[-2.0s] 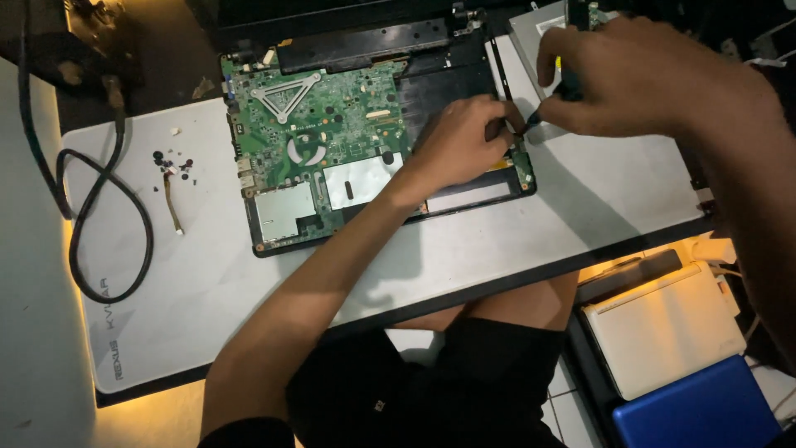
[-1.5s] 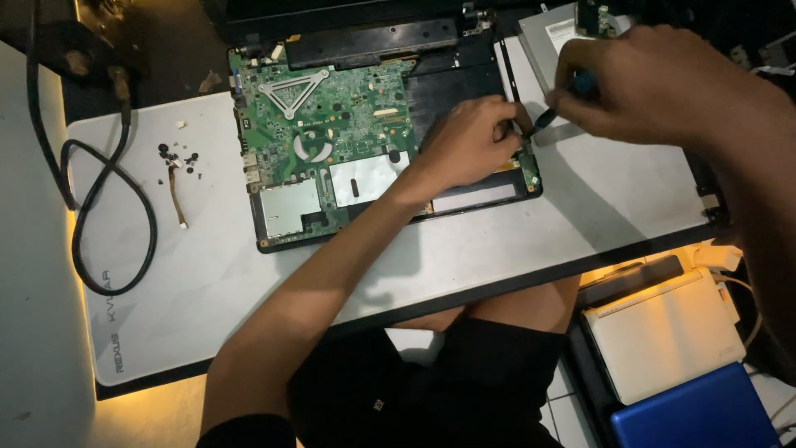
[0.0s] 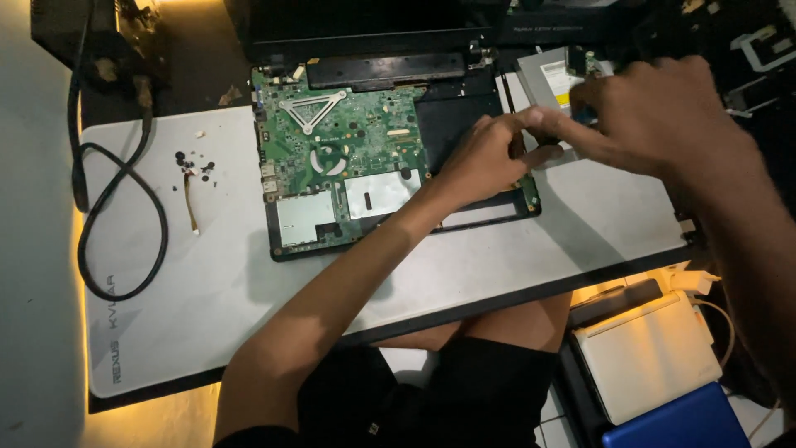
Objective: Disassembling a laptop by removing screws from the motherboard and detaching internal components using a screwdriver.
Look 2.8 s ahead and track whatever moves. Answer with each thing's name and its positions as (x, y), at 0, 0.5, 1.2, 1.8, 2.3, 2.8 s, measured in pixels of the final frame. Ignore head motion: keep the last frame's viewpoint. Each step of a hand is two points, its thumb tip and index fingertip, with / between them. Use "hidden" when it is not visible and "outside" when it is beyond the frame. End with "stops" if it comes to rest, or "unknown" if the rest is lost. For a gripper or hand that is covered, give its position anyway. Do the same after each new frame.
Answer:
blue and black screwdriver: (572, 122) (570, 128) (565, 134) (571, 121) (558, 136) (567, 130)
left hand: (559, 154)/(560, 129) (560, 153)/(557, 139) (544, 158)/(546, 150) (552, 144)/(561, 141) (542, 150)/(556, 145) (542, 155)/(557, 149)
right hand: (542, 124)/(598, 104) (552, 145)/(560, 117) (545, 139)/(569, 130) (555, 139)/(581, 107) (553, 121)/(595, 124) (536, 139)/(566, 119)

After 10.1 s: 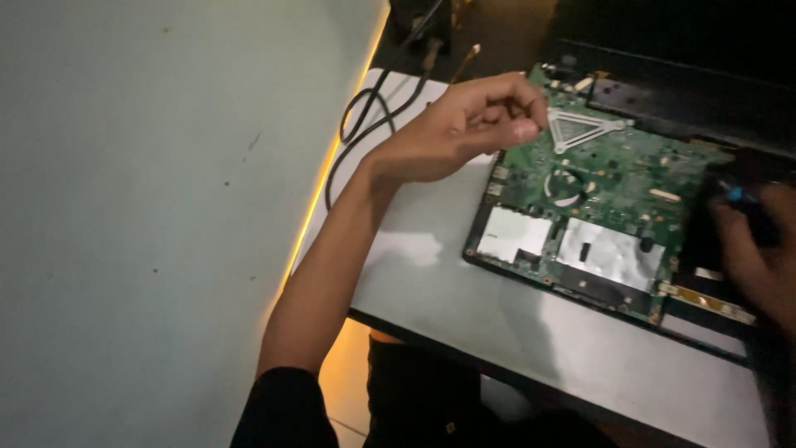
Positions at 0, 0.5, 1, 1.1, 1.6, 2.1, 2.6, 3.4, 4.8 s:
blue and black screwdriver: (744, 202) (738, 203) (773, 192) (781, 192) outside outside outside outside outside
small green circuit board with black bracket: hidden hidden outside outside outside outside outside outside (786, 181)
left hand: (532, 132)/(545, 132) (552, 132)/(562, 140) (566, 160)/(563, 169) (600, 172)/(590, 183) (767, 157)/(763, 159) (784, 208)/(774, 206) outside/(794, 209) outside/(791, 193) (782, 167)/(789, 160)
right hand: (719, 204)/(721, 199) (718, 203)/(729, 218) (753, 195)/(765, 206) (761, 194)/(768, 203) outside outside outside outside outside

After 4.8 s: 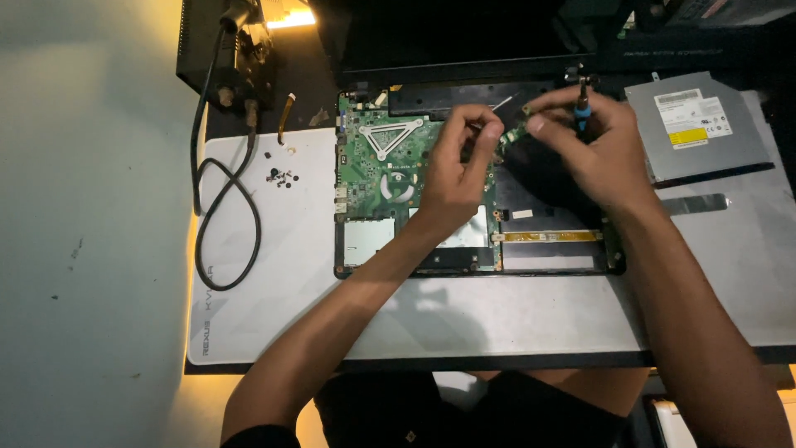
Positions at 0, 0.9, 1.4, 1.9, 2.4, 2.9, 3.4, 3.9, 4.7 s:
blue and black screwdriver: (582, 112) (606, 104) (610, 106) (616, 101) (613, 109) (621, 105) (573, 117) (552, 134) (575, 113)
small green circuit board with black bracket: (520, 132) (532, 109) (534, 106) (535, 103) (536, 104) (538, 99) (515, 119) (511, 136) (507, 124)
left hand: (492, 126)/(499, 119) (507, 143)/(511, 138) (510, 142)/(512, 135) (506, 141)/(497, 136) (503, 139)/(492, 138) (506, 132)/(502, 126) (486, 124)/(483, 107) (487, 122)/(488, 103) (492, 130)/(497, 120)
right hand: (533, 118)/(530, 103) (554, 103)/(555, 98) (555, 102)/(566, 109) (562, 99)/(567, 91) (555, 102)/(565, 98) (560, 102)/(571, 99) (536, 148)/(540, 141) (520, 143)/(509, 172) (584, 123)/(576, 103)

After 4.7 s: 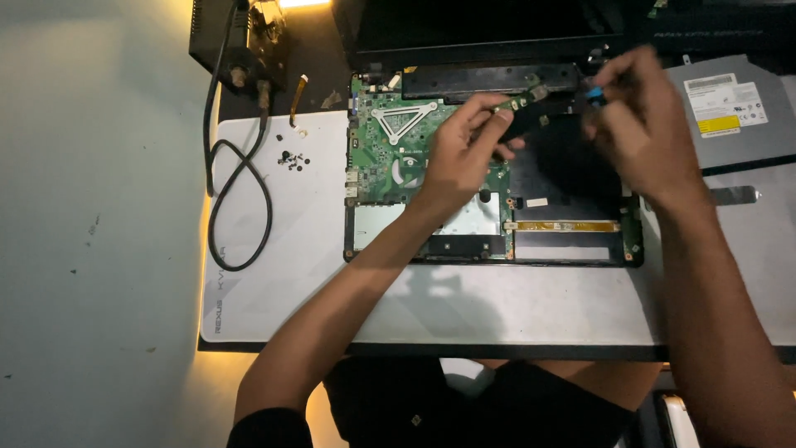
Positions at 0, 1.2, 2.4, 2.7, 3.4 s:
blue and black screwdriver: (596, 97) (616, 103) (609, 95) (610, 96) (713, 55)
small green circuit board with black bracket: (522, 108) (518, 110) (526, 116) (524, 119) (604, 87)
left hand: (507, 115)/(513, 105) (521, 124)/(518, 109) (534, 139)/(532, 99) (536, 151)/(530, 109) (624, 113)/(618, 77)
right hand: (604, 108)/(597, 86) (594, 113)/(596, 88) (589, 102)/(613, 68) (592, 99)/(609, 70) (700, 37)/(705, 32)

